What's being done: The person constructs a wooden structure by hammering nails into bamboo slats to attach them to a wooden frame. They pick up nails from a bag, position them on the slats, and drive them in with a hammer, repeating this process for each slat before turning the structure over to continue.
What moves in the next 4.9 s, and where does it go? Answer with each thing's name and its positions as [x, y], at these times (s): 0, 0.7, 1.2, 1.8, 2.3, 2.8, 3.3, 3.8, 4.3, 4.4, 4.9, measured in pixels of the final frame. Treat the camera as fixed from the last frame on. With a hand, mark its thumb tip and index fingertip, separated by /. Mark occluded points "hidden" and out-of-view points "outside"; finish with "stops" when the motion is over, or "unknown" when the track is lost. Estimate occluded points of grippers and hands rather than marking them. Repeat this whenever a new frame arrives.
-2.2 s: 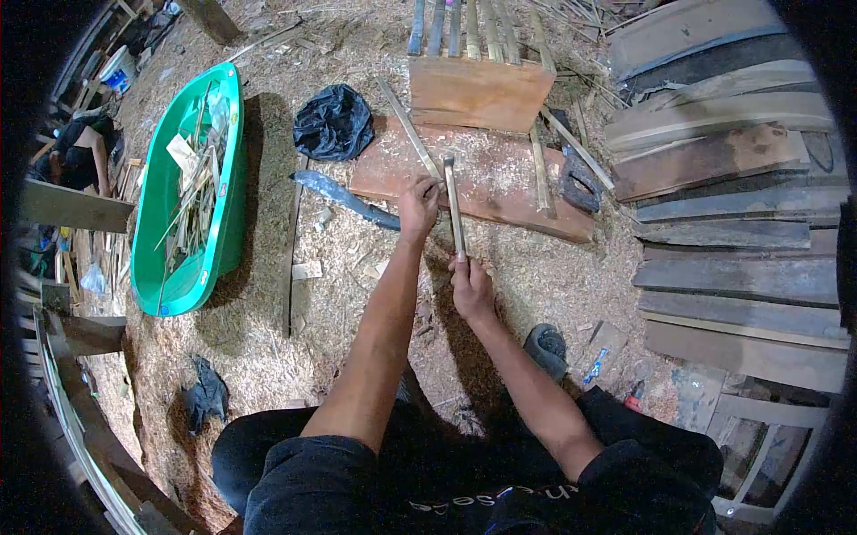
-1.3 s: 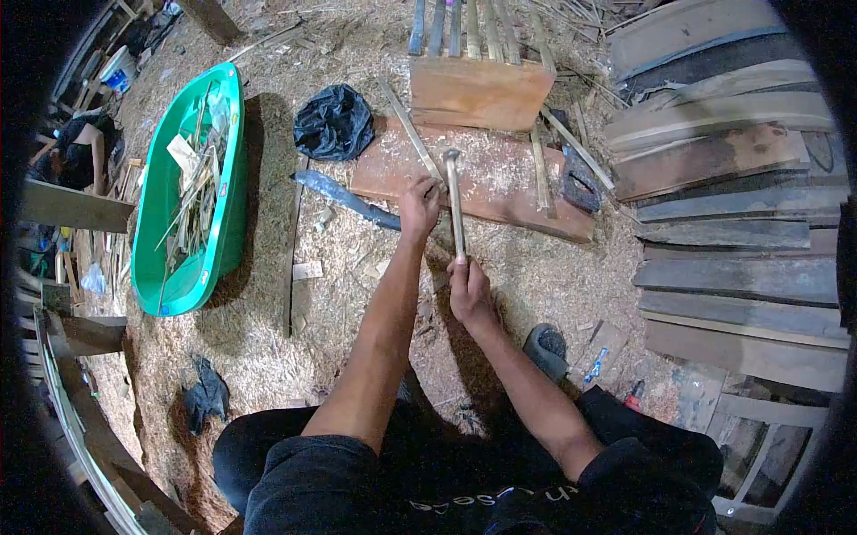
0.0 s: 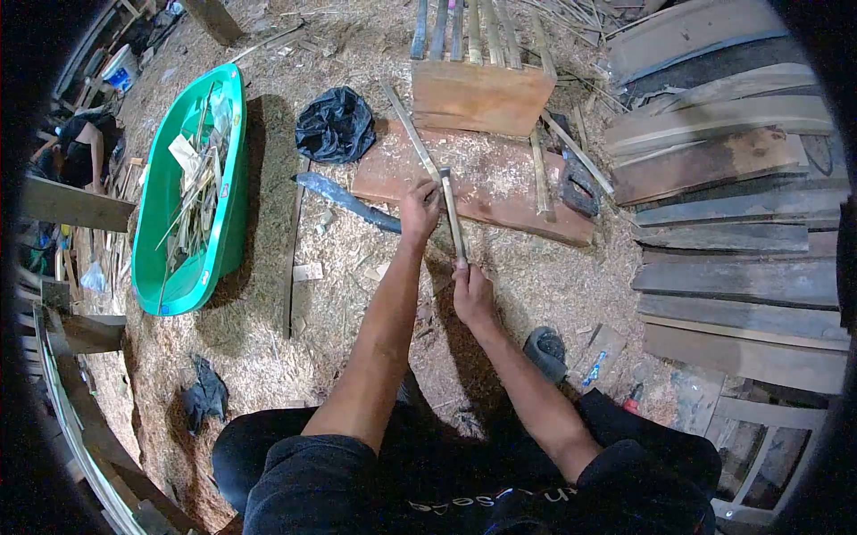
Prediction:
wooden-handled hammer: [453, 219] [457, 213] [484, 189] [488, 79] outside [609, 26] [600, 26] [529, 56] stops
pale bamboo slat: [412, 132] [413, 135] [416, 138] [396, 75] outside [588, 27] [579, 37] [516, 88] stops
wooden frame with bamboo slats: [481, 75] [481, 75] [481, 75] [481, 75] [481, 75] [471, 70] [456, 75] [447, 116] stops
left hand: [440, 191]/[438, 184] [440, 191]/[437, 184] [436, 183]/[434, 175] [390, 89]/[400, 94] [506, 48]/[513, 32] [505, 87]/[491, 44] [490, 127]/[495, 89] [500, 169]/[469, 131] [508, 176]/[462, 127] [507, 176]/[461, 127] [512, 180]/[472, 128]
right hand: [459, 263]/[461, 274] [463, 263]/[461, 274] [474, 243]/[466, 254] [452, 112]/[453, 133] outside/[476, 3] [583, 45]/[580, 50] [574, 53]/[573, 56] [512, 103]/[519, 105] stops

